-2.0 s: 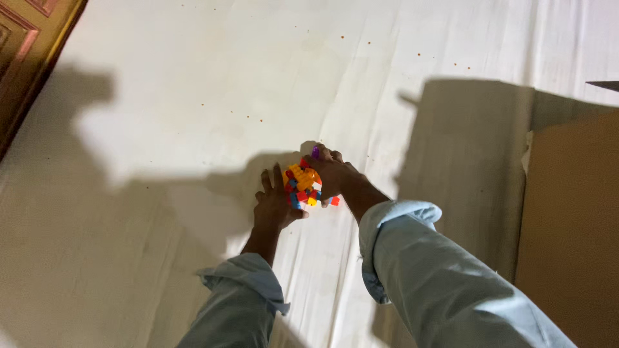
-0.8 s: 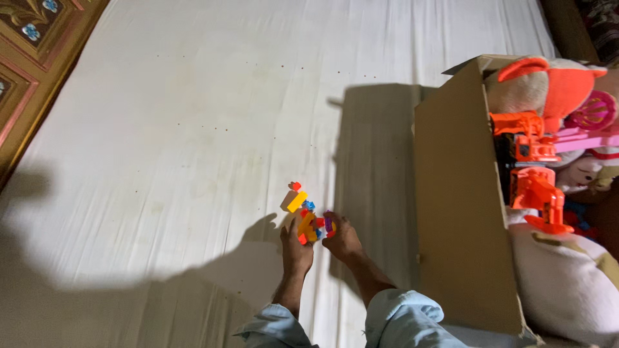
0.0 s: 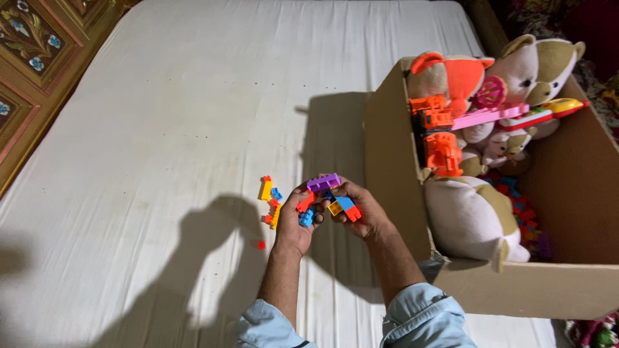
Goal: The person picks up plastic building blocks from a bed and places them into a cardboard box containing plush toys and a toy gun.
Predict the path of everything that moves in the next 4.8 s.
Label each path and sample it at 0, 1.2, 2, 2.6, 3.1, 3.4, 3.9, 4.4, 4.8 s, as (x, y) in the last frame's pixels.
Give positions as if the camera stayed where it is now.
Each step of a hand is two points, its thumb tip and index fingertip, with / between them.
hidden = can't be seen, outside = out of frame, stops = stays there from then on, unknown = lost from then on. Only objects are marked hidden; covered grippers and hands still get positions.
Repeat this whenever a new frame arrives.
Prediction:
handful of multicolored building blocks: (326, 199) (520, 185) (524, 204) (534, 207) (534, 211) (531, 207) (529, 209) (528, 211) (522, 209)
left hand: (304, 191)/(312, 183) (512, 169)/(501, 161) (499, 177)/(509, 176) (521, 195)/(523, 188) (520, 197)/(517, 192) (520, 192)/(507, 187) (516, 196)/(516, 191) (517, 190)/(505, 189) (498, 188)/(508, 184)
right hand: (338, 189)/(323, 178) (549, 184)/(544, 178) (571, 205)/(563, 198) (555, 201)/(555, 195) (555, 201)/(544, 201) (551, 197)/(557, 191) (542, 202)/(538, 199) (544, 203)/(540, 194) (548, 205)/(555, 192)

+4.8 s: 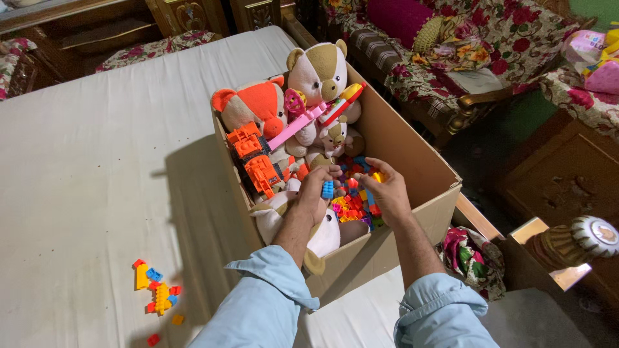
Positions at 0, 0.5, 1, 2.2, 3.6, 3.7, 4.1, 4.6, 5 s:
handful of multicolored building blocks: (350, 188) (350, 186) (364, 188) (366, 190) (358, 179) (356, 179) (348, 179) (345, 180) (334, 177)
left hand: (329, 177)/(337, 169) (339, 175)/(336, 168) (353, 193)/(349, 175) (349, 183)/(349, 179) (350, 185)/(353, 182) (347, 182)/(350, 180) (354, 183)/(350, 177) (349, 184)/(349, 185) (346, 176)/(344, 178)
right hand: (359, 178)/(363, 164) (350, 184)/(349, 175) (356, 185)/(355, 172) (355, 188)/(354, 171) (381, 162)/(370, 169) (381, 162)/(370, 169) (369, 167)/(366, 172) (362, 174)/(355, 180) (376, 162)/(373, 165)

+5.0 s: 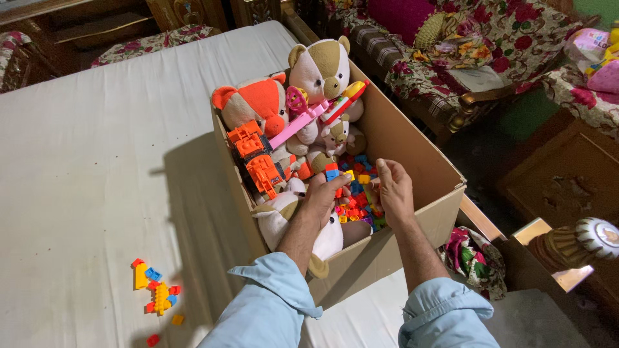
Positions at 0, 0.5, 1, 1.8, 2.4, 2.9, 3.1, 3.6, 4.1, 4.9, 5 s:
handful of multicolored building blocks: (337, 176) (336, 177) (341, 177) (353, 184) (350, 181) (352, 183) (347, 181) stops
left hand: (348, 175)/(347, 177) (347, 177)/(346, 178) (352, 179)/(350, 181) (355, 180)/(353, 183) (355, 184)/(349, 178) (355, 187)/(353, 180) (351, 183)/(349, 173) (354, 187)/(352, 177) (349, 181)/(348, 173) stops
right hand: (379, 161)/(376, 164) (382, 175)/(371, 167) (363, 183)/(358, 169) (365, 174)/(362, 172) (375, 169)/(374, 159) (368, 173)/(361, 172) (373, 170)/(375, 158) (362, 179)/(357, 176) (368, 173)/(368, 163) (370, 175)/(373, 162) (367, 177)/(368, 164)

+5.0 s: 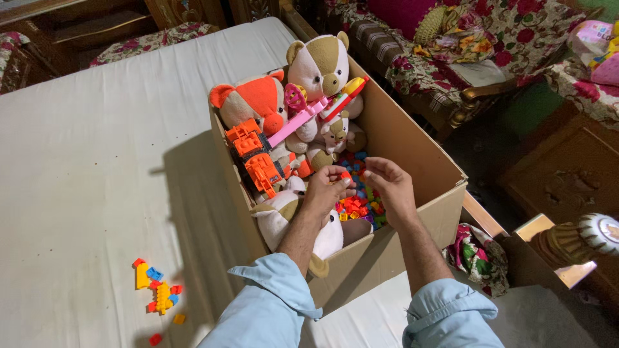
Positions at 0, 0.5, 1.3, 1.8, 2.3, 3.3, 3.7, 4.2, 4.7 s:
handful of multicolored building blocks: (345, 176) (359, 173) hidden hidden hidden hidden hidden hidden hidden
cluster of yellow, red and blue blocks: (163, 297) (163, 297) (163, 297) (163, 297) (163, 297) (176, 312) (167, 299) (159, 281) (219, 231)
left hand: (347, 179)/(344, 171) (344, 172)/(343, 169) (261, 195)/(249, 179) (164, 287)/(139, 274) (195, 331)/(141, 340) (177, 313)/(166, 299) (172, 313)/(156, 294) (125, 282)/(157, 272) (196, 234)/(202, 235)
right hand: (367, 173)/(368, 160) (364, 178)/(367, 161) (279, 203)/(274, 186) (168, 296)/(153, 269) (182, 316)/(161, 290) (182, 321)/(176, 309) (176, 299)/(167, 291) (157, 281)/(152, 272) (225, 222)/(214, 209)

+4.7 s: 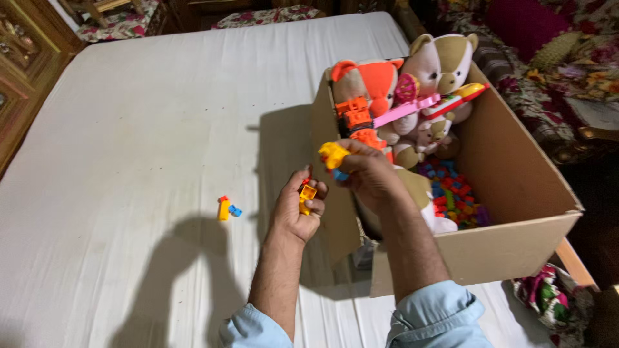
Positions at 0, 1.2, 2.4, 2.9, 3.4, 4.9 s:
cluster of yellow, red and blue blocks: (324, 172) (453, 163) (432, 161) (433, 163) (433, 169) (421, 183)
left hand: (305, 169)/(307, 172) (455, 150)/(449, 146) (424, 151)/(430, 155) (427, 152)/(429, 156) (441, 148)/(434, 158) (428, 159)/(433, 172)
right hand: (341, 161)/(335, 148) (471, 166)/(465, 150) (480, 168)/(472, 162) (496, 170)/(490, 155) (460, 165)/(453, 160) (471, 170)/(475, 165)

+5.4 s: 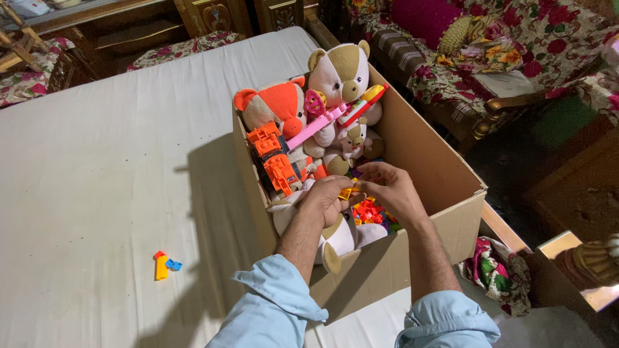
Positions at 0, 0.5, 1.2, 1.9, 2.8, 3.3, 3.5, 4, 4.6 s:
cluster of yellow, red and blue blocks: (346, 192) (344, 190) (348, 194) (372, 178) hidden hidden hidden hidden hidden
long yellow red-tipped block with blue block: (163, 266) (163, 266) (163, 266) (163, 266) (163, 266) (163, 266) (163, 266) (171, 269) (175, 283)
left hand: (351, 181)/(353, 180) (344, 173)/(353, 181) (350, 180)/(354, 181) (349, 176)/(352, 177) (218, 210)/(220, 199) (165, 285)/(156, 278) (159, 295)/(147, 292) (185, 275)/(157, 257) (185, 283)/(172, 269)
right hand: (362, 183)/(362, 170) (373, 178)/(379, 165) (370, 182)/(375, 159) (371, 182)/(377, 163) (239, 225)/(233, 206) (186, 289)/(182, 265) (184, 295)/(178, 266) (178, 275)/(168, 250) (182, 284)/(179, 277)

